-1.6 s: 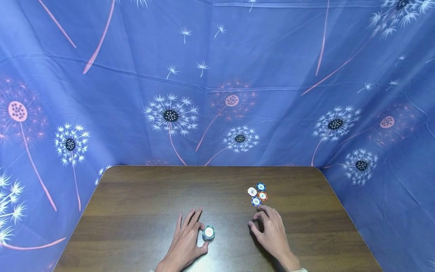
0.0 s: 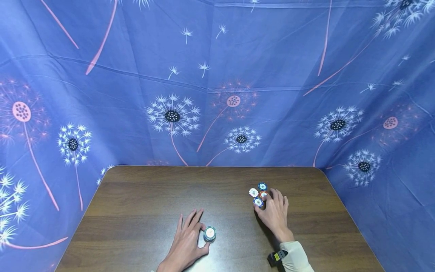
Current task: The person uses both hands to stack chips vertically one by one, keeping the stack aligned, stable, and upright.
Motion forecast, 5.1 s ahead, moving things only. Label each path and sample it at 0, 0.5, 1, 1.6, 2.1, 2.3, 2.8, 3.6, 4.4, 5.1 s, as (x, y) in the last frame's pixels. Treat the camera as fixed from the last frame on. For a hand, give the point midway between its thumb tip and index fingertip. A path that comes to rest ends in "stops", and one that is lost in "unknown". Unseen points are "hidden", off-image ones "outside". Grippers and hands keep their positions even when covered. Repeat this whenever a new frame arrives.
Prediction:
dark blue poker chip: (258, 202) (259, 203) (258, 206) (258, 213) (253, 221) (249, 222) (229, 228) (212, 232) stops
right hand: (264, 206) (266, 208) (266, 212) (265, 218) (259, 227) (255, 229) (236, 234) (218, 238) (222, 233) (257, 225)

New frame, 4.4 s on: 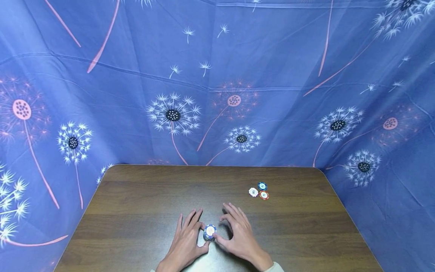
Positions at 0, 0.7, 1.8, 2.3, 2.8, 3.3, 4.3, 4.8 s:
white poker chip: (254, 192) (254, 192) (254, 192) (253, 191) (254, 192) (253, 195) (252, 207) (248, 215)
right hand: (222, 232) (257, 224) (261, 195) (261, 196) (261, 196) (261, 200) (259, 212) (254, 221)

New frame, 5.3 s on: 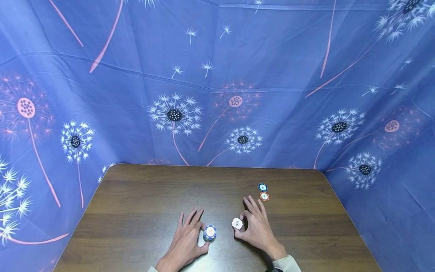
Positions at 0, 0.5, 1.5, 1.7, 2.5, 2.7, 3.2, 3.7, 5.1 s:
white poker chip: (237, 224) (222, 227) (211, 231) stops
right hand: (244, 229) (229, 232) (217, 235) (219, 231) (256, 225) (262, 222) (270, 207) (271, 200) (272, 203)

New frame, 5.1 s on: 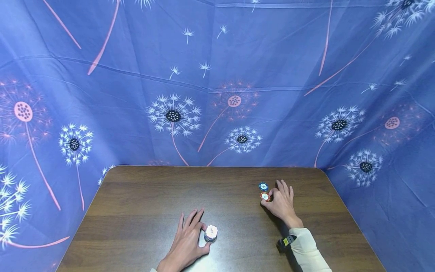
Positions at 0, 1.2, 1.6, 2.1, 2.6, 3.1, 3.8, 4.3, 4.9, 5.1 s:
red poker chip: (265, 196) (268, 210) (270, 217) (268, 223) (239, 228) (220, 231) (212, 230) stops
right hand: (272, 202) (275, 216) (277, 223) (275, 228) (246, 234) (227, 236) (218, 235) (219, 233) (250, 230) (257, 230)

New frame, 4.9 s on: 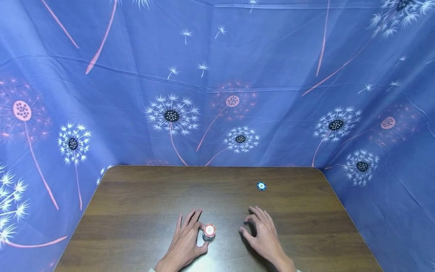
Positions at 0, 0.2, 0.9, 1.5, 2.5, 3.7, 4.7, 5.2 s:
light blue and black poker chip: (262, 186) (262, 186) (262, 186) (262, 186) (262, 186) (262, 201) (249, 220) (229, 226)
right hand: (248, 229) (255, 229) (267, 208) (269, 192) (269, 190) (269, 205) (256, 225) (236, 230)

